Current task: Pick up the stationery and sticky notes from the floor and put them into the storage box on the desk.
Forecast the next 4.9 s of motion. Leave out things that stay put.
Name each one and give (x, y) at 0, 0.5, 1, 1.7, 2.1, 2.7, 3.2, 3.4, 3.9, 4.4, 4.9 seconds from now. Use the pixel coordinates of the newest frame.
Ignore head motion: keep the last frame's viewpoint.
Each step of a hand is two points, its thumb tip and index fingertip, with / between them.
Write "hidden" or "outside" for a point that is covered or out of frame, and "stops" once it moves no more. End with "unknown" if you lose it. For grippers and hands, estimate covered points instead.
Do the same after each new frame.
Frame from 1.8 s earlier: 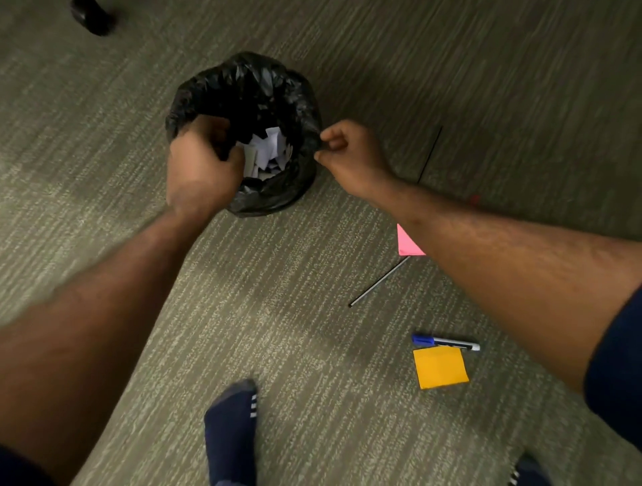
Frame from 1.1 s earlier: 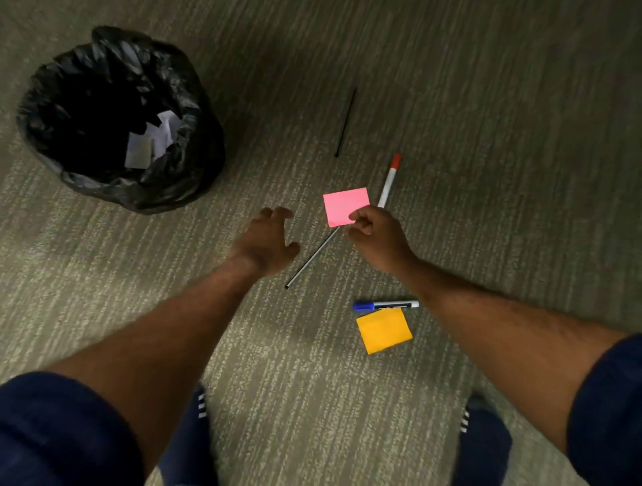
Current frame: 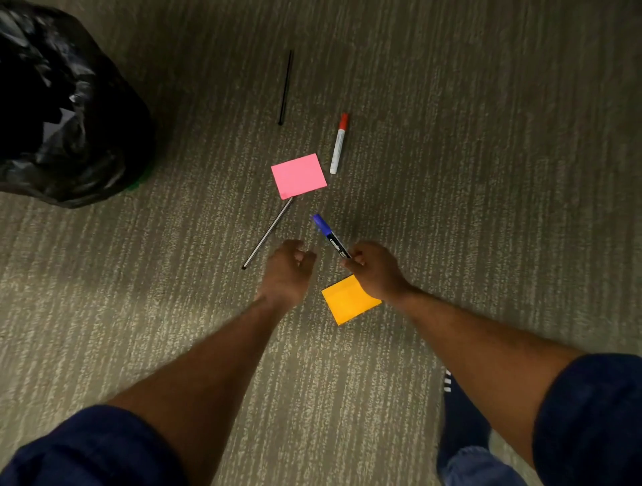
blue-capped marker: (334, 240) (275, 234) (257, 237) (247, 234) (207, 227) (227, 213) (234, 214) (229, 213) (227, 207) (230, 204) (239, 177)
orange sticky note pad: (350, 299) (349, 298) (340, 297) (270, 233) (227, 223) (244, 208) (252, 205) (246, 204) (244, 196) (247, 193) (265, 159)
gray striped pencil: (268, 233) (268, 233) (268, 233) (268, 233) (268, 233) (256, 208) (252, 206) (246, 204) (243, 197) (247, 193) (260, 159)
pink sticky note pad: (299, 176) (299, 176) (299, 176) (299, 176) (299, 176) (299, 176) (299, 176) (299, 176) (299, 178) (305, 172) (335, 163)
left hand: (314, 249)/(304, 244) (281, 212)/(282, 218) (268, 226)/(269, 245) (275, 224)/(275, 224) (228, 215)/(227, 215) (247, 200)/(248, 204) (256, 206)/(254, 202) (250, 204)/(248, 199) (248, 197)/(244, 194) (253, 193)/(248, 189) (265, 156)/(264, 148)
right hand: (341, 261)/(351, 266) (348, 275)/(369, 267) (345, 296)/(362, 282) (271, 222)/(274, 216) (264, 212)/(284, 218) (260, 195)/(266, 201) (271, 179)/(279, 186) (293, 185)/(332, 174) (289, 186)/(330, 179) (308, 179)/(307, 167) (351, 159)/(340, 154)

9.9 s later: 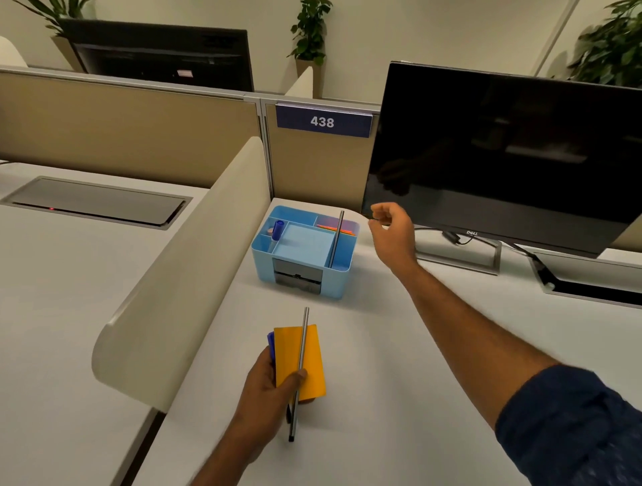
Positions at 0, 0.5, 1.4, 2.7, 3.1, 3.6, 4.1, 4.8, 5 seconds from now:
blue-capped marker: (275, 369) (288, 368) (274, 367) (285, 357) (292, 353) (288, 355) (290, 330) (286, 217) (275, 211)
orange sticky note pad: (300, 363) (312, 360) (298, 360) (335, 272) (360, 187) (342, 210) (338, 228) stops
gray striped pencil: (299, 374) (313, 365) (336, 240) stops
left hand: (302, 366)/(284, 339) (316, 359)/(299, 333) (299, 353)/(284, 336) (289, 331)/(302, 327) (292, 329)/(312, 328) (286, 330)/(306, 328) (287, 313)/(300, 306) (262, 291)/(272, 288) (257, 293)/(271, 294)
right hand: (373, 220)/(373, 210) (309, 314)/(310, 322) (339, 221)/(345, 236) (345, 252)/(350, 248) (374, 173)/(376, 174) (354, 194)/(354, 195) (326, 244)/(326, 245) (284, 187)/(290, 192) (273, 186)/(281, 188)

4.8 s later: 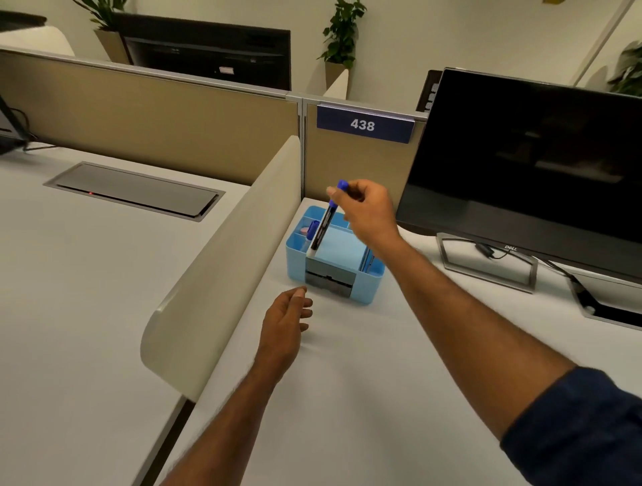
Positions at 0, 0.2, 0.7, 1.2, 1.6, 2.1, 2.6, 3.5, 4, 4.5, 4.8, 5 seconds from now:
blue-capped marker: (327, 218) (314, 211) (310, 239) stops
left hand: (298, 290)/(306, 288) (293, 291)/(305, 293) (292, 296)/(295, 295) (305, 339)/(304, 329) (309, 461)/(308, 442) outside outside outside outside outside outside outside
right hand: (330, 188)/(333, 193) (316, 186)/(323, 189) (315, 223)/(327, 226) (360, 305)/(366, 304) (402, 449)/(410, 448) outside outside outside outside outside outside outside

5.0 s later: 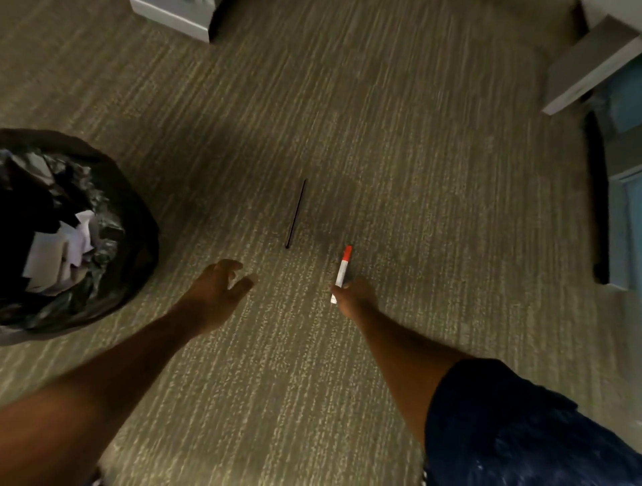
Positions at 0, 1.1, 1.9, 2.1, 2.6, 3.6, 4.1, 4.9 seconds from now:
red-capped white marker: (341, 274) (225, 261) (221, 244) (211, 234) hidden hidden hidden hidden
dark striped pencil: (296, 213) (297, 211) (229, 240) (223, 223) hidden hidden hidden hidden
left hand: (255, 275)/(241, 264) (224, 254)/(228, 246) (225, 227)/(236, 244) (217, 218)/(226, 225) unknown
right hand: (328, 286)/(341, 292) (278, 237)/(291, 248) (241, 304)/(250, 307) (237, 310)/(252, 309) unknown

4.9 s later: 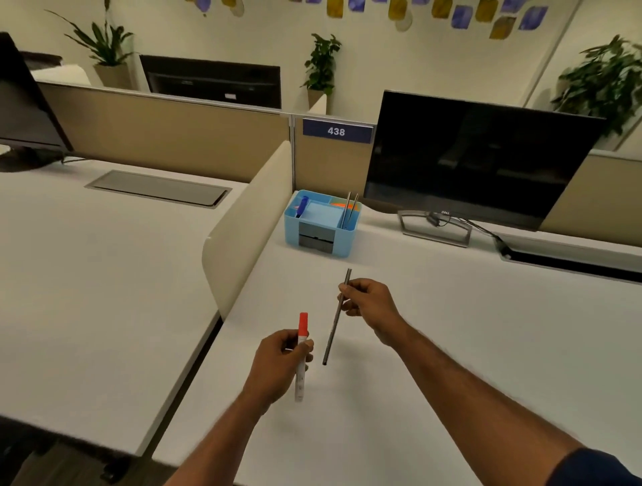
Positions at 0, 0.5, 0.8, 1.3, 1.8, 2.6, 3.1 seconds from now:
red-capped white marker: (301, 357) (310, 306) (312, 294) (315, 292) (316, 278) (306, 183) (296, 204)
dark striped pencil: (337, 317) (354, 194) (353, 200) (356, 208) (354, 201) stops
left hand: (309, 339)/(310, 337) (317, 294)/(318, 290) (319, 281)/(317, 279) (322, 280)/(321, 277) (322, 266)/(322, 263) (311, 265)/(301, 255) (306, 267)/(299, 257)
right hand: (342, 286)/(339, 288) (362, 174)/(362, 177) (360, 181)/(361, 184) (359, 198)/(362, 200) (331, 235)/(333, 239) (309, 165)/(312, 169) (294, 199)/(297, 190)

